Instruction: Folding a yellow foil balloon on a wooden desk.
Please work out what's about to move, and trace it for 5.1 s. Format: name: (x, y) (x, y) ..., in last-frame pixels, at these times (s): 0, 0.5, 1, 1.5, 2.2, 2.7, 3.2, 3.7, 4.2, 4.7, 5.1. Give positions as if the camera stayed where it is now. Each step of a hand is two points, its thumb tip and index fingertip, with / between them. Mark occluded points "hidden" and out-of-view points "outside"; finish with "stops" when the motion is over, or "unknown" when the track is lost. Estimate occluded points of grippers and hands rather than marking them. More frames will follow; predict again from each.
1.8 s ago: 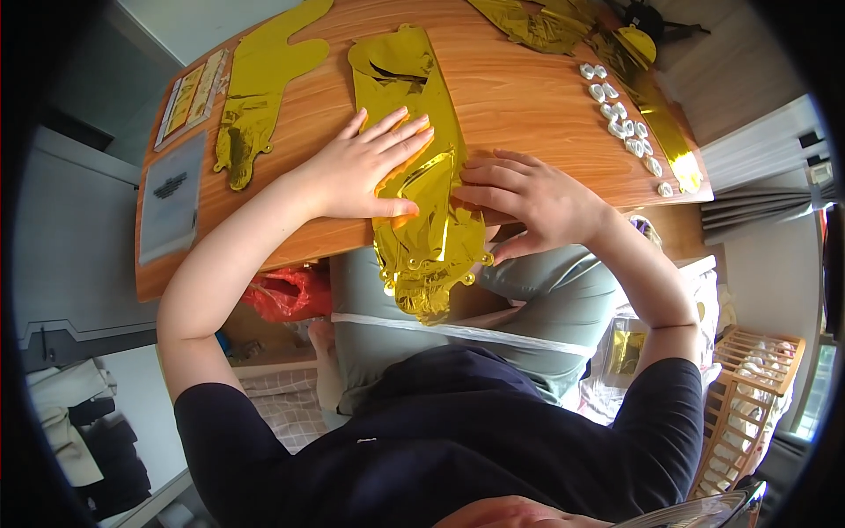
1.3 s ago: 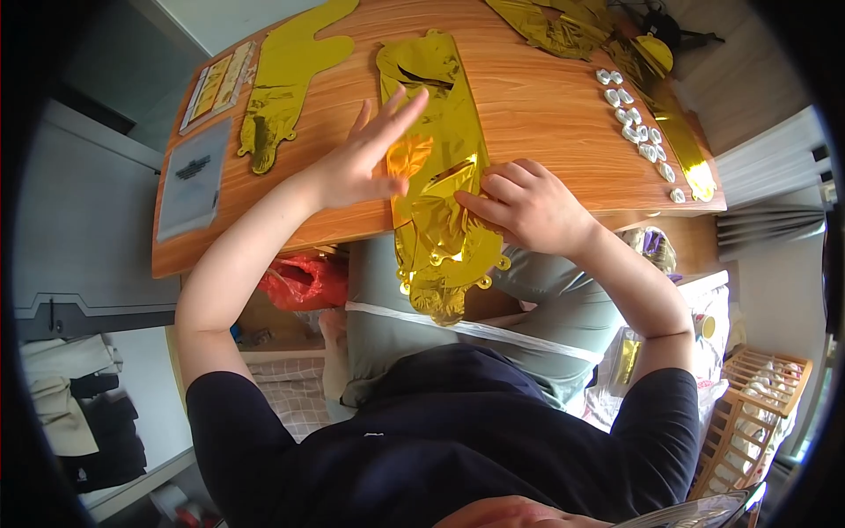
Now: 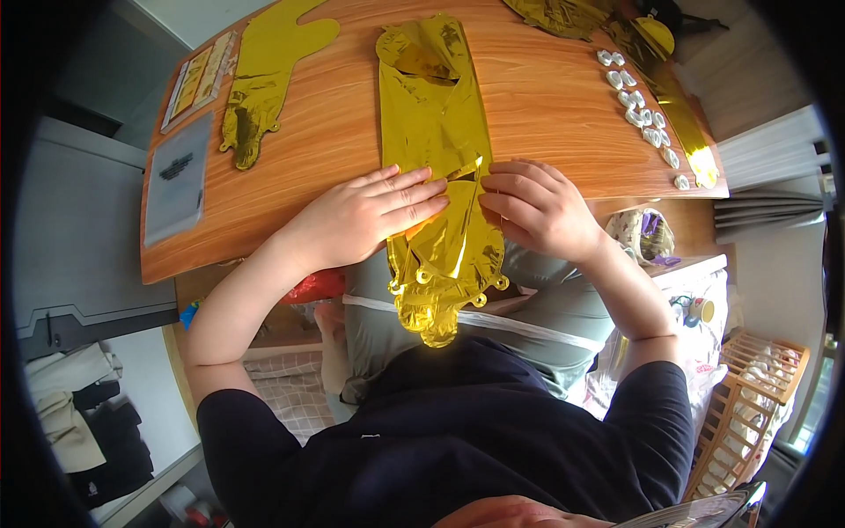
yellow foil balloon: (438, 172) (438, 165) (438, 164) (438, 111) (435, 109) (436, 109) (435, 109) (431, 110) (429, 118) (438, 144) (440, 144)
left hand: (393, 218)/(440, 197) (387, 218)/(440, 197) (390, 226)/(443, 202) (399, 181)/(387, 202) (394, 169)/(386, 116) (413, 222)/(418, 184) (444, 245)/(435, 192) (459, 244)/(442, 188) (422, 231)/(417, 198) (397, 260)/(411, 259) (397, 245)/(429, 186)
right hand: (499, 216)/(487, 199) (502, 216)/(484, 196) (491, 232)/(468, 218) (475, 165)/(476, 168) (467, 150)/(481, 163) (467, 151)/(481, 163) (470, 157)/(472, 153) (492, 210)/(483, 196) (502, 231)/(490, 212) (515, 258)/(499, 244) (511, 244)/(493, 223)

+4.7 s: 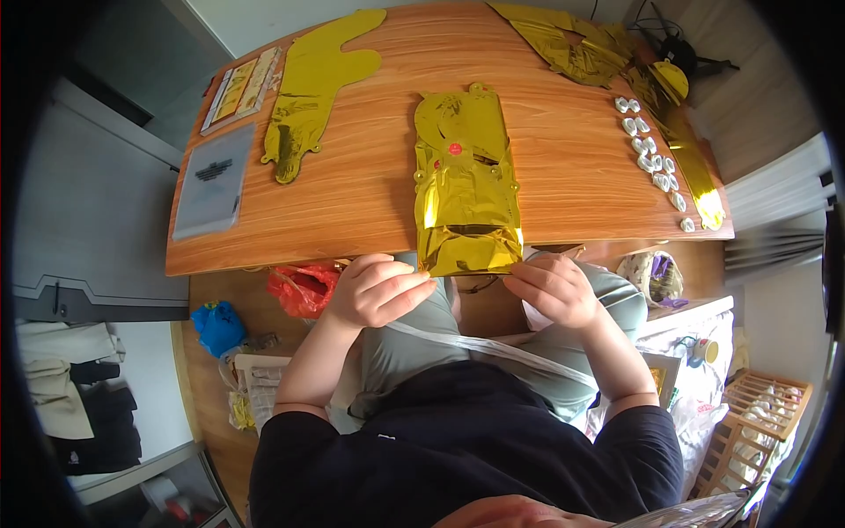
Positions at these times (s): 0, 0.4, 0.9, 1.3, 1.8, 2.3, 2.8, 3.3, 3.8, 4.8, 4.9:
yellow foil balloon: (466, 182) (467, 182) (465, 190) (460, 198) (461, 200) (461, 202) (461, 201) (464, 163) (459, 154) stops
left hand: (420, 285)/(432, 285) (420, 272)/(455, 221) (414, 261)/(460, 222) (412, 253)/(450, 225) (412, 245)/(449, 221) (412, 243)/(442, 208) (419, 229)/(429, 206) (426, 208)/(423, 202) (422, 183)/(393, 139) (484, 256)/(470, 191) (486, 264)/(471, 194)
right hand: (527, 292)/(514, 278) (525, 279)/(510, 258) (523, 255)/(496, 214) (514, 254)/(493, 213) (519, 251)/(495, 210) (503, 243)/(489, 218) (501, 235)/(492, 215) (508, 202)/(519, 165) (496, 173)/(526, 130) stops

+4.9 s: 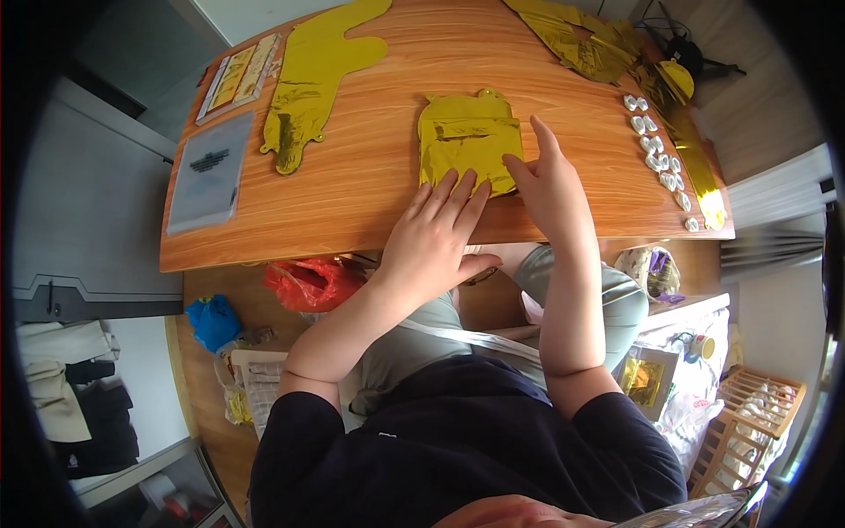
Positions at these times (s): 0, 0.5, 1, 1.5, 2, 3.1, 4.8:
yellow foil balloon: (469, 145) (469, 149) (459, 144) (458, 147) (454, 147) (484, 146) (484, 155)
left hand: (495, 259)/(482, 187) (497, 263)/(495, 195) (498, 261)/(500, 191) (445, 249)/(441, 210) (432, 199)/(443, 128) (501, 196)/(500, 120) (498, 205)/(500, 134)
right hand: (510, 162)/(538, 123) (521, 190)/(545, 141) (478, 157)/(472, 117) (463, 168)/(466, 118) unknown

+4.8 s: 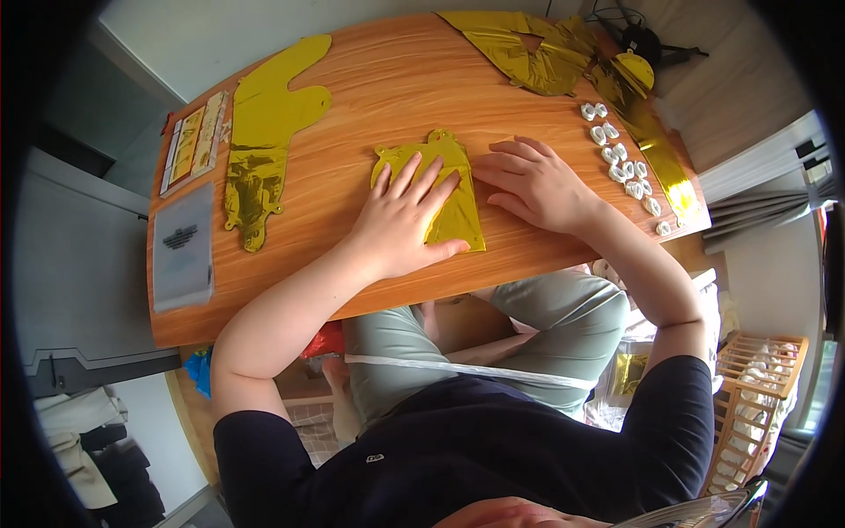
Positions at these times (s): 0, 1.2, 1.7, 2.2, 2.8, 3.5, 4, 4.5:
yellow foil balloon: (442, 195) (439, 197) (434, 205) (425, 199) (433, 252) (444, 235) (455, 242) (453, 243)
left hand: (461, 247)/(454, 174) (464, 249)/(450, 173) (400, 270)/(425, 161) (389, 285)/(413, 167) (416, 287)/(434, 250) (431, 194)/(451, 155) (442, 222)/(456, 178) (442, 225)/(458, 182)
right hand: (495, 199)/(480, 170) (480, 224)/(468, 175) (479, 254)/(472, 172) (481, 249)/(462, 171) (487, 274)/(478, 242) (505, 201)/(500, 174) (499, 201)/(477, 186) (494, 205)/(475, 192)

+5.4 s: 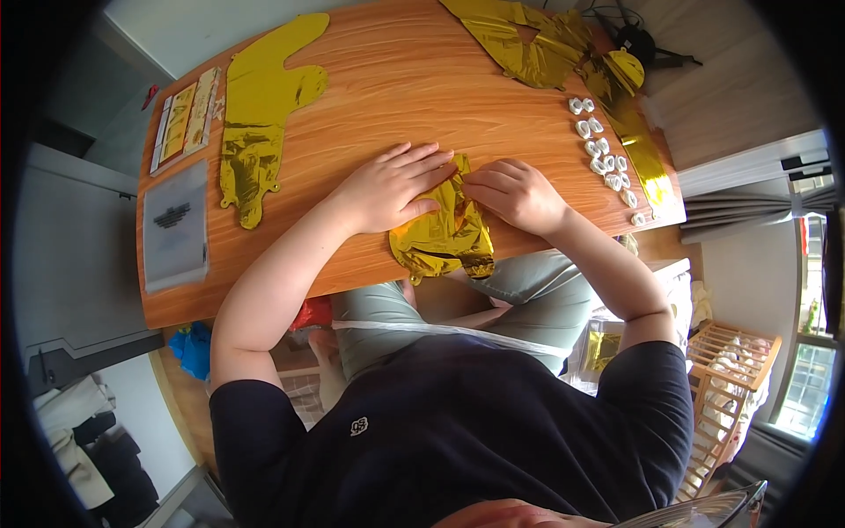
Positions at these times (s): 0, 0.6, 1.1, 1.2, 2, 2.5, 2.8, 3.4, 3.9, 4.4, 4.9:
left hand: (435, 209)/(452, 165) (430, 190)/(452, 161) (427, 198)/(458, 165) (426, 199)/(457, 162) (433, 200)/(457, 157) unknown
right hand: (486, 202)/(467, 187) (475, 200)/(467, 190) (476, 201)/(466, 192) (477, 199)/(467, 190) (481, 194)/(466, 184) (482, 195)/(464, 183) (477, 194)/(462, 183) (485, 200)/(466, 186) (482, 196)/(466, 186) (486, 209)/(466, 195) (493, 225)/(470, 212)

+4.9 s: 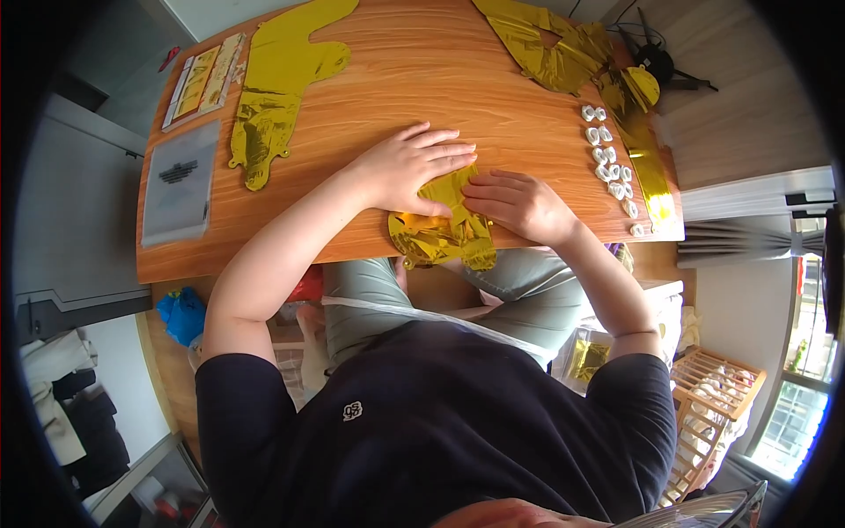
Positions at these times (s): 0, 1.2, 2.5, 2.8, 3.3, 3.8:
yellow foil balloon: (444, 215) (438, 199) (441, 214) (438, 216) (446, 194) (447, 190)
left hand: (442, 213)/(473, 156) (430, 218)/(458, 167) (440, 220)/(433, 176) (424, 202)/(459, 173) (427, 192)/(457, 165) (428, 184)/(447, 155)
right hand: (495, 215)/(474, 199) (477, 206)/(472, 192) (453, 215)/(453, 180) (459, 216)/(471, 166) (469, 207)/(469, 173) (479, 228)/(467, 190)

